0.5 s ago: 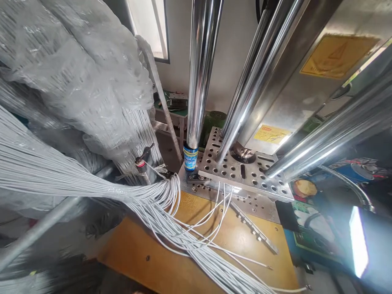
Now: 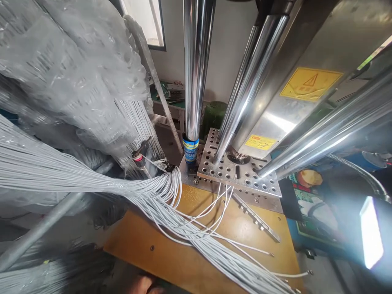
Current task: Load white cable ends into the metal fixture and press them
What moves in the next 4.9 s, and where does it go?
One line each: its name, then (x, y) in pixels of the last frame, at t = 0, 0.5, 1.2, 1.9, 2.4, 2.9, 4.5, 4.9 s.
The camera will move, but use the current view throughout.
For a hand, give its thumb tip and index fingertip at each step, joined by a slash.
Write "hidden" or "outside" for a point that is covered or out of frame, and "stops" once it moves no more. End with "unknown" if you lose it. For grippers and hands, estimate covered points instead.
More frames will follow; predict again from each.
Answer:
metal fixture bar: (257, 218) (257, 218) (257, 218) (257, 218) (257, 218) (257, 218) (247, 219) (248, 220)
bunch of white cables: hidden (236, 251) (229, 234) (213, 280) (212, 276) (215, 277) (217, 271) (217, 270)

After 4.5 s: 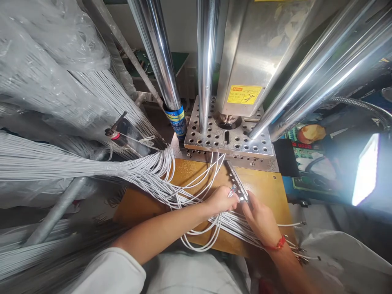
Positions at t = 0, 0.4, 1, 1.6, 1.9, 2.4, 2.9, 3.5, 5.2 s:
metal fixture bar: (237, 181) (239, 182) (239, 182) (239, 181) (240, 182) (241, 187) (245, 188) (244, 188) (239, 197)
bunch of white cables: (211, 171) (211, 171) (211, 171) (211, 171) (211, 171) (211, 171) (211, 171) (211, 171) (201, 166)
bunch of white cables: (214, 226) (214, 226) (214, 225) (213, 220) (214, 219) (214, 222) (216, 221) (216, 221) (211, 217)
left hand: (239, 200)/(236, 206) (233, 189)/(233, 192) (236, 193)/(234, 199) (229, 180)/(228, 186) (233, 184)/(232, 188) (234, 188)/(233, 190) (229, 181)/(227, 187) (230, 181)/(229, 186) (218, 146)/(221, 154)
right hand: (245, 202)/(242, 196) (247, 200)/(244, 193) (245, 201)/(243, 194) (247, 199)/(244, 192) (248, 199)/(245, 192) (247, 206)/(243, 194) (252, 206)/(249, 197) (251, 206)/(247, 197) unknown

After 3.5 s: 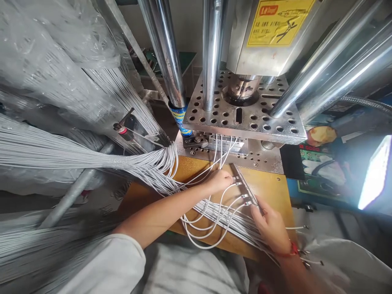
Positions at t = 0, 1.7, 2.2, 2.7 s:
metal fixture bar: (228, 140) hidden (234, 148) (248, 178)
metal fixture bar: (245, 187) (240, 196) stops
bunch of white cables: (217, 159) (207, 172) (183, 185) hidden
left hand: (232, 180)/(230, 186) (221, 144)/(224, 152) (204, 168)/(205, 176) unknown

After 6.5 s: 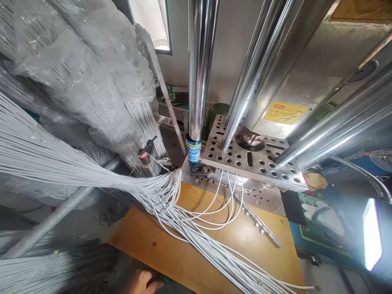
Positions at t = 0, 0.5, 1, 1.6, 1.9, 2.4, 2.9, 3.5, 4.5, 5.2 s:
bunch of white cables: hidden hidden (234, 263) (235, 242) (237, 244) (233, 258) (219, 283) (217, 279) (221, 272) (221, 271)
left hand: (162, 282)/(162, 285) (162, 282)/(164, 286) (196, 290)/(199, 275) (224, 233)/(221, 237) (224, 234)/(224, 239) (215, 262)/(207, 267) (247, 267)/(238, 273) (249, 246)/(246, 253) (247, 241)/(250, 247) (246, 228)/(246, 236)

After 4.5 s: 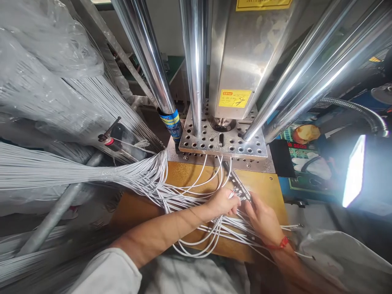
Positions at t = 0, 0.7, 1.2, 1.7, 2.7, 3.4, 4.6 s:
metal fixture bar: (241, 187) (243, 187) (242, 188) (243, 186) (245, 191) (248, 195) (245, 206)
bunch of white cables: (217, 173) (217, 173) (217, 173) (217, 173) (217, 173) (217, 173) (212, 157)
bunch of white cables: (213, 230) (212, 230) (211, 229) (214, 226) (215, 229) (217, 226) (214, 221)
left hand: (237, 201)/(239, 206) (235, 191)/(235, 197) (240, 198)/(241, 201) (236, 182)/(235, 187) (236, 187)/(236, 192) (236, 184)/(234, 191) (212, 163)/(212, 150)
right hand: (247, 201)/(245, 194) (251, 201)/(247, 195) (250, 201)/(247, 195) (252, 202)/(249, 194) (254, 210)/(250, 198) (259, 213)/(256, 203) unknown

